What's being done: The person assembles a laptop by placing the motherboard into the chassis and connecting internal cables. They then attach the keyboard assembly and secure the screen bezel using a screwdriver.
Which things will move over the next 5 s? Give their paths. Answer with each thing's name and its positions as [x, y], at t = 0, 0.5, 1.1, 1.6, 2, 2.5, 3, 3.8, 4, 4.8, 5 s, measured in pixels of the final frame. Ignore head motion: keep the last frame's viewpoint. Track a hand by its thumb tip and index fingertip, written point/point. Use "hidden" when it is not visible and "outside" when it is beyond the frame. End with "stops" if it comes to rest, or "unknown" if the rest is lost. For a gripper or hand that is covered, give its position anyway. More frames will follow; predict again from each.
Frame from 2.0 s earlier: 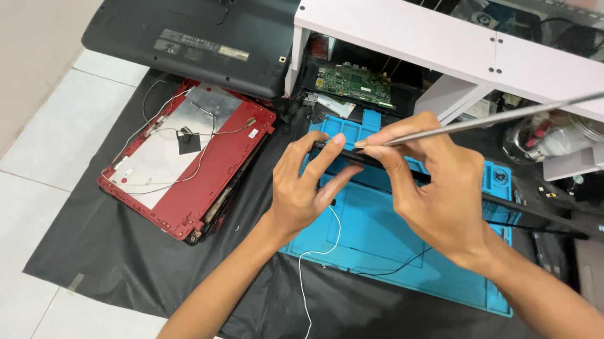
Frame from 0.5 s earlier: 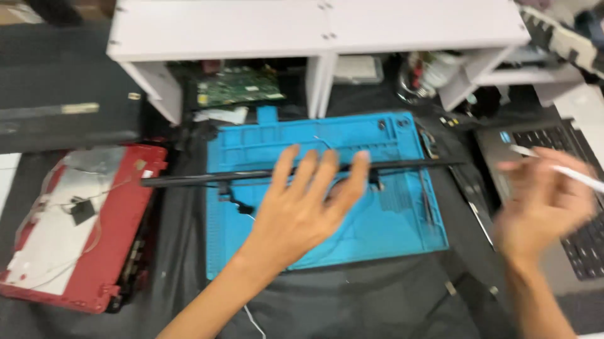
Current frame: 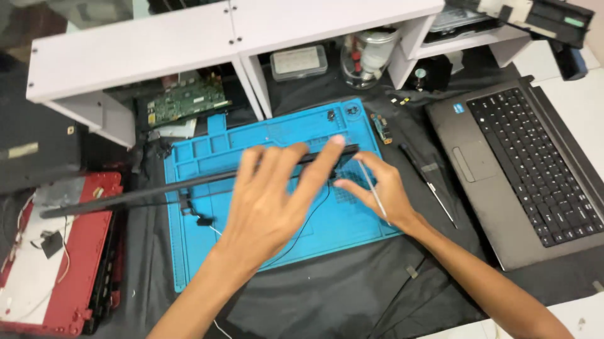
black laptop screen assembly: [212, 182] [271, 210] [204, 197] [215, 184] [200, 189] [190, 194] [181, 193] [187, 189] [196, 189] [206, 182] [212, 182]
metal pry tool: [373, 190] [437, 211] [377, 215] [363, 212] [384, 201] [275, 243] [256, 261] [265, 217] [327, 247] [379, 280] [390, 264]
left hand: [305, 179]/[332, 138] [179, 228]/[58, 250] [140, 228]/[46, 296] [172, 222]/[101, 267] [172, 227]/[88, 269] [172, 233]/[86, 275] [167, 234]/[92, 269] [174, 227]/[106, 258] [167, 232]/[154, 245] [229, 214]/[248, 217] [229, 215]/[257, 215]
right hand: [341, 182]/[350, 158] [371, 180]/[382, 165] [347, 164]/[332, 168] [340, 170]/[324, 168] [329, 203]/[328, 170] [229, 233]/[215, 229] [206, 249]/[188, 241] [213, 230]/[202, 222] [293, 236]/[290, 222] [324, 251]/[338, 235] [322, 231]/[337, 220]

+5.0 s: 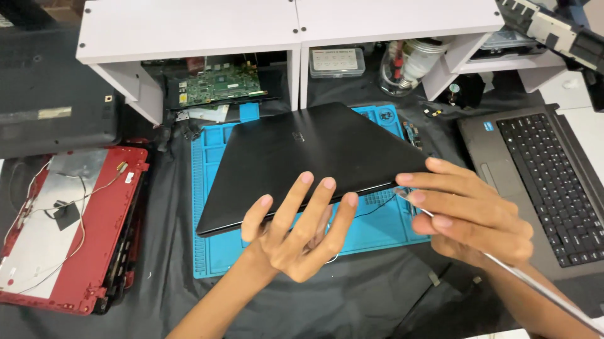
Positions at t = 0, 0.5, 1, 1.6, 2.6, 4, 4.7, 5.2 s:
black laptop screen assembly: [310, 160] [308, 162] [308, 162] [312, 151] [307, 159] [290, 138] [274, 139] [335, 192]
metal pry tool: [495, 261] [498, 274] [522, 256] [550, 206] [523, 257] [511, 178] [406, 160] [447, 223]
left hand: [320, 195]/[352, 198] [317, 206]/[349, 207] [320, 203]/[348, 207] [302, 189]/[329, 192] [358, 201]/[375, 205] [350, 170]/[372, 169] [161, 161]/[130, 153] [243, 195]/[215, 178]
right hand: [414, 222]/[435, 213] [416, 229]/[440, 218] [418, 213]/[435, 205] [494, 200]/[504, 197] [444, 222]/[470, 213] [453, 132]/[442, 124] [366, 136]/[375, 116] [415, 192]/[412, 170]

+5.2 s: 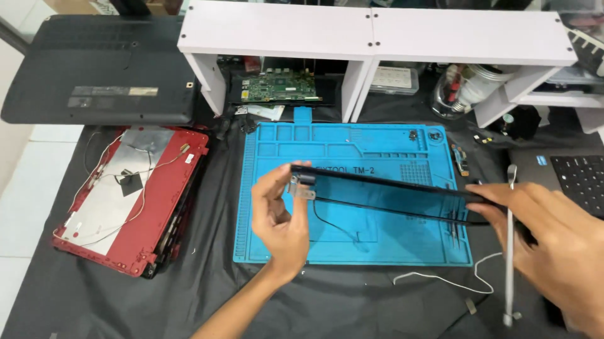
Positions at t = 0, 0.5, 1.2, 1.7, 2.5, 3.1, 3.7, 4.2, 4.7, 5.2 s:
black laptop screen assembly: [396, 196] [396, 190] [394, 173] [396, 173] [397, 175] [399, 178] [406, 177] [405, 181] [419, 181] [414, 184]
metal pry tool: [510, 245] [570, 210] [430, 143] [429, 146] [426, 151] [430, 157] [429, 155] [408, 135] [385, 240] [440, 147]
left hand: [305, 186]/[285, 166] [305, 181]/[293, 160] [306, 170]/[293, 151] [306, 172]/[295, 154] [307, 174]/[296, 157] [309, 177]/[297, 160] [309, 176]/[298, 159] [309, 175]/[297, 160] [310, 174]/[301, 157] [310, 175]/[298, 162]
right hand: [477, 209]/[478, 186] [526, 191]/[496, 172] [356, 153]/[368, 143] [347, 152]/[361, 147] [345, 155]/[354, 150] [348, 163]/[357, 156] [355, 172]/[351, 164] [344, 169]/[347, 163] [331, 194]/[339, 179] [377, 164]/[383, 155]

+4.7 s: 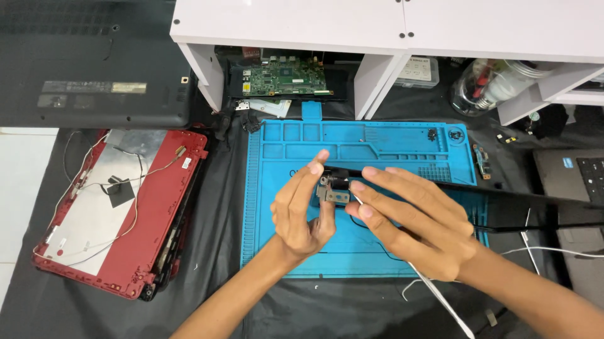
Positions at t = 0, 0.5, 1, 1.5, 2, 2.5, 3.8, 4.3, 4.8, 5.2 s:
black laptop screen assembly: [453, 198] [447, 201] [439, 203] [440, 205] [451, 208] [448, 209] [446, 211] [484, 230] [477, 246] [465, 243]
metal pry tool: [420, 273] [497, 167] [486, 176] [488, 182] [446, 216] hidden [504, 191] [546, 227] [561, 216] [523, 244]
left hand: [321, 182]/[314, 168] [321, 184]/[311, 173] [320, 190]/[310, 179] [324, 191]/[310, 181] [323, 192]/[313, 179] [320, 194]/[310, 180] [326, 195]/[313, 183] [336, 208]/[317, 206] [357, 227]/[353, 226] [362, 247]/[369, 226]
right hand: [351, 212]/[364, 199] [412, 183]/[422, 173] [375, 187]/[385, 175] [379, 186]/[385, 179] [371, 197]/[373, 186] [364, 202]/[354, 195] [386, 202]/[386, 194] [433, 214]/[427, 210] [421, 233]/[428, 222] [399, 242]/[404, 230]

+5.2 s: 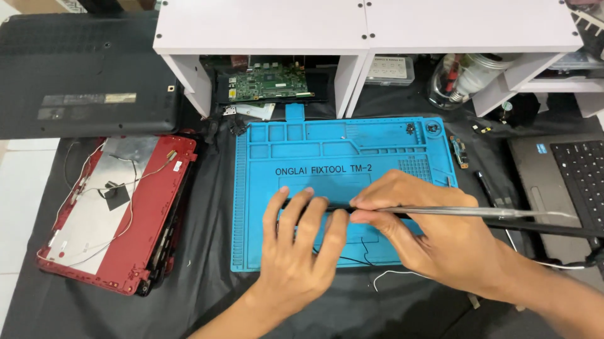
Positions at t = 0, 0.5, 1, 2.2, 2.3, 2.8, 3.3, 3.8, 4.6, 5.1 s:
black laptop screen assembly: [425, 218] [428, 213] [425, 219] [424, 212] [423, 210] [429, 213] [435, 207] [428, 204] stops
metal pry tool: [467, 211] [447, 283] [439, 190] [443, 123] [443, 120] [536, 201] [553, 196] [542, 195] [501, 209] [516, 202]
left hand: [334, 230]/[337, 209] [333, 226]/[335, 206] [331, 225]/[337, 202] [334, 219]/[339, 195] [338, 216]/[342, 195] [355, 225]/[367, 202] [347, 212]/[364, 179] [346, 210]/[361, 178] [345, 206]/[361, 177] [347, 203]/[362, 175]
right hand: [362, 221]/[364, 208] [363, 227]/[368, 217] [367, 206]/[371, 195] [371, 190]/[373, 184] [372, 184]/[376, 179] [440, 203]/[446, 196] [442, 192]/[446, 190] [418, 185]/[418, 183] [422, 199]/[427, 185] [431, 194]/[427, 184]

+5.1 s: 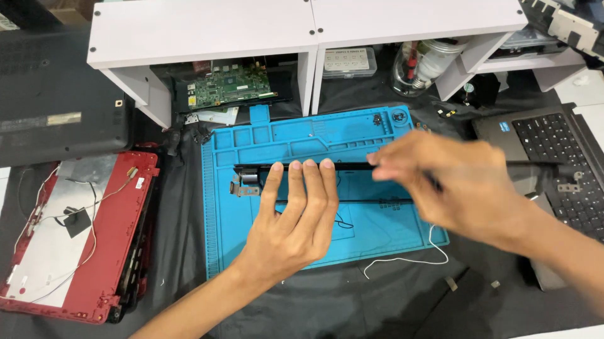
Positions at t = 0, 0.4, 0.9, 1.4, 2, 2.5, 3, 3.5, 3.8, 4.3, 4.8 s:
black laptop screen assembly: [389, 183] [390, 181] [393, 174] [400, 179] [400, 181] [403, 183] [397, 183] [393, 181] stops
metal pry tool: [467, 173] [409, 73] [445, 84] [547, 138] [556, 187] [492, 289] [535, 277] [596, 152] outside outside outside
left hand: [314, 193]/[325, 163] [317, 193]/[327, 164] [353, 189]/[360, 161] [349, 185]/[363, 168] [349, 193]/[359, 173] [348, 195]/[360, 175] [348, 190]/[361, 173] [343, 191]/[357, 176] [344, 194]/[355, 178] [350, 183]/[348, 177] [349, 185]/[349, 179]
right hand: [391, 175]/[384, 166] [371, 142]/[379, 141] [390, 146]/[398, 140] [452, 165]/[455, 162] [441, 186]/[436, 176] [427, 204]/[453, 207] [433, 200]/[454, 203] [501, 180]/[498, 167] [536, 181]/[541, 172] [565, 181]/[570, 172] [554, 171]/[550, 167]

